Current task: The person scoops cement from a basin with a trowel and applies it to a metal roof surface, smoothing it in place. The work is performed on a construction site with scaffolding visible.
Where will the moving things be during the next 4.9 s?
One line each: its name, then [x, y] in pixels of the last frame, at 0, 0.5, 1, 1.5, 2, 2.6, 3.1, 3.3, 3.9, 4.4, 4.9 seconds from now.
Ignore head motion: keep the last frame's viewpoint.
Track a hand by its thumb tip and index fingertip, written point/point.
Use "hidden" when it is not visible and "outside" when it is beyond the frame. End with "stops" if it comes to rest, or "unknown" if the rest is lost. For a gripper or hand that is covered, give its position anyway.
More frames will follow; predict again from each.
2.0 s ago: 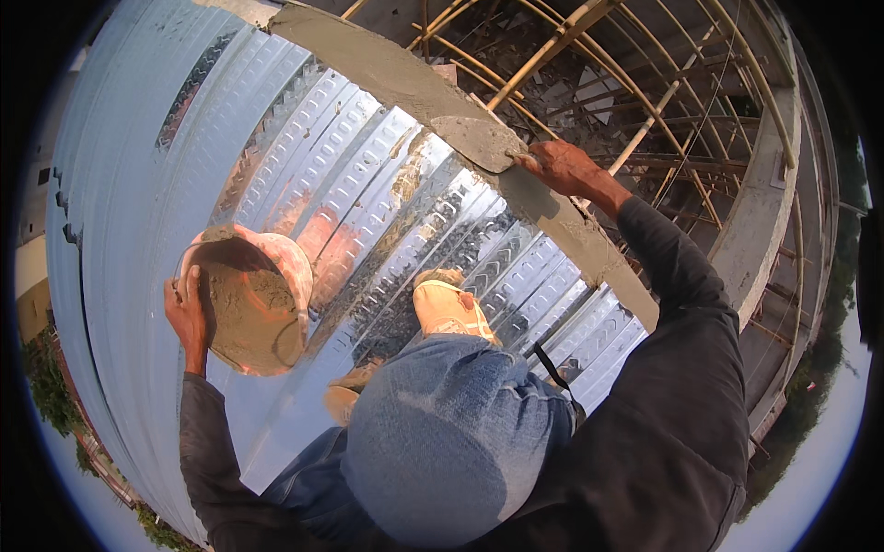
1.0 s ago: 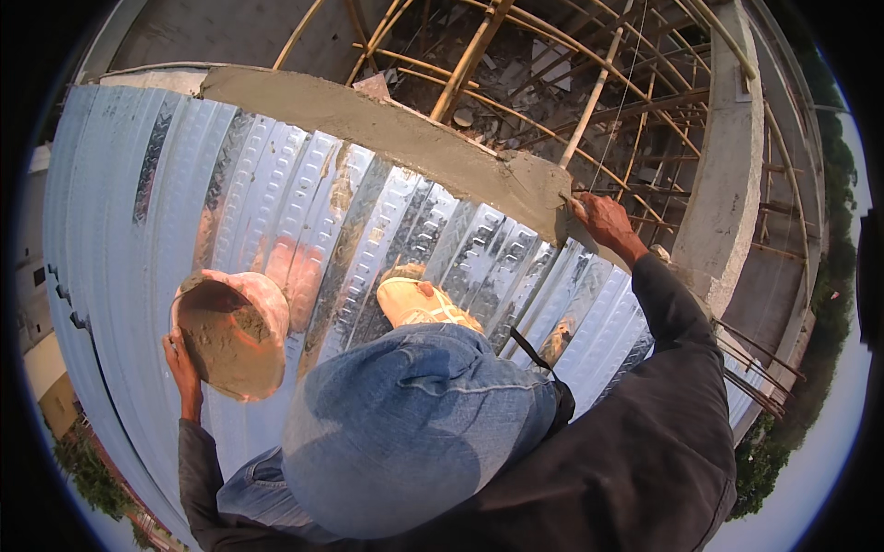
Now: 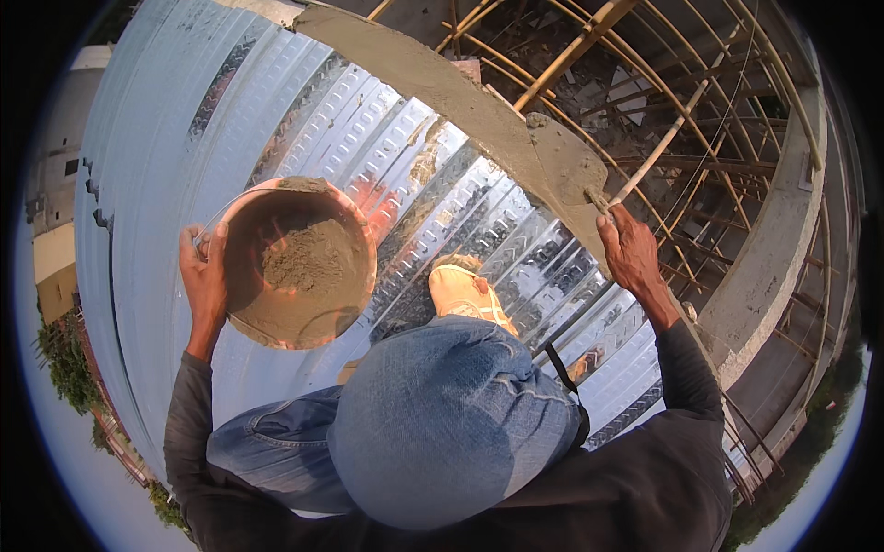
orange cement bucket: [293, 262] [325, 254] [318, 244] [311, 251] [308, 247] [300, 247] [297, 250] [297, 250] [297, 248] [290, 251] [290, 252]
metal trowel: [572, 168] [363, 232] [365, 283] [571, 175] [541, 157] [539, 176] [564, 173] [552, 192] [543, 146] [576, 192] [611, 220]
left hand: [223, 223]/[218, 234] [290, 196]/[277, 218] [258, 185]/[257, 214] [253, 189]/[244, 220] [242, 189]/[241, 215] [233, 192]/[232, 216] [222, 199]/[223, 224] [224, 197]/[223, 223] [228, 193]/[227, 219] [217, 205]/[219, 228] [217, 205]/[218, 229]
right hand: [599, 221]/[610, 223] [412, 253]/[425, 233] [416, 303]/[436, 295] [582, 247]/[597, 223] [570, 184]/[587, 186] [580, 209]/[595, 202] [602, 205]/[616, 199] [600, 210]/[612, 199] [580, 172]/[590, 170] [617, 208]/[623, 201] [641, 244]/[654, 243]

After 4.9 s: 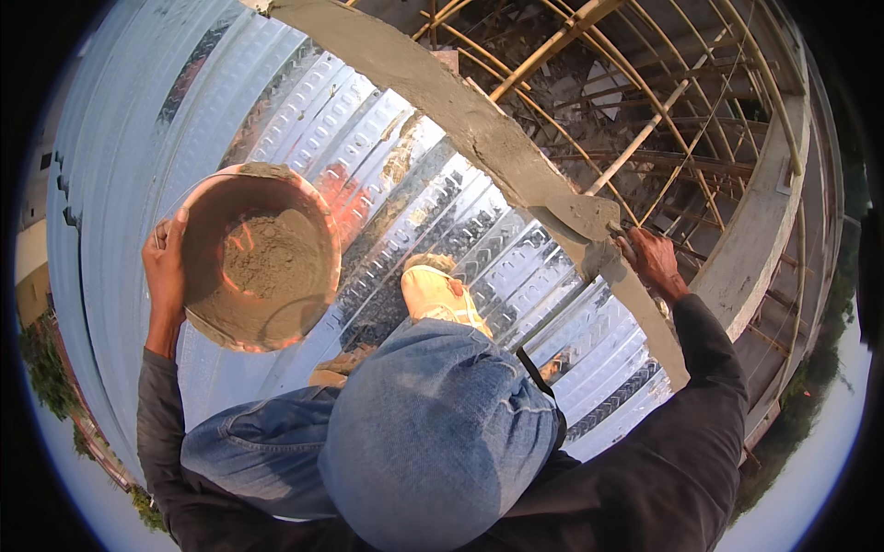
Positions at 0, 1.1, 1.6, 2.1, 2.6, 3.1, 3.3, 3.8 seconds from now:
orange cement bucket: [257, 257] [248, 259] [246, 259] [245, 256] [246, 254] [247, 255] [245, 255] [238, 257]
metal trowel: [587, 217] [568, 221] [607, 242] [596, 233] [619, 262] [637, 266] [636, 243] [626, 241]
left hand: [181, 211]/[183, 235] [173, 215]/[182, 229] [174, 209]/[184, 220] [175, 208]/[184, 219] [175, 207]/[184, 216] [175, 207]/[184, 216] [173, 205]/[183, 214] [170, 208]/[177, 228]
right hand: [617, 242]/[631, 240] [606, 239]/[613, 231] [632, 259]/[644, 261] [617, 259]/[628, 263] [637, 288]/[651, 295] [641, 296]/[656, 302] [609, 288]/[622, 291] [588, 283]/[606, 285]

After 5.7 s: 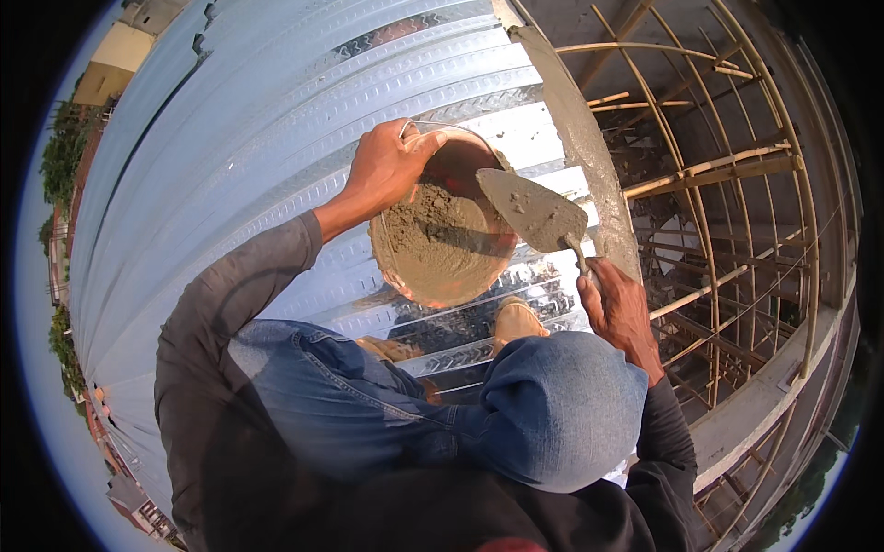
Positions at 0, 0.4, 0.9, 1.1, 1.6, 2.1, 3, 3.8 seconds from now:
orange cement bucket: [445, 218] [464, 236] [429, 221] [424, 222] [448, 224] [458, 240] [423, 206] [420, 221]
metal trowel: [539, 214] [493, 223] [441, 246] [441, 201] [476, 210] [476, 248] [511, 147] [516, 8]
left hand: [442, 142]/[416, 161] [482, 171]/[452, 171] [414, 146]/[393, 164] [402, 146]/[380, 165] [445, 147]/[422, 162] [470, 176]/[448, 180] [368, 145]/[356, 168] [361, 184]/[355, 212]
right hand: [580, 281]/[587, 264] [521, 259]/[533, 247] [475, 282]/[481, 265] [498, 251]/[496, 223] [525, 264]/[519, 242] [513, 277]/[522, 264] [553, 179]/[564, 203] [521, 36]/[530, 31]

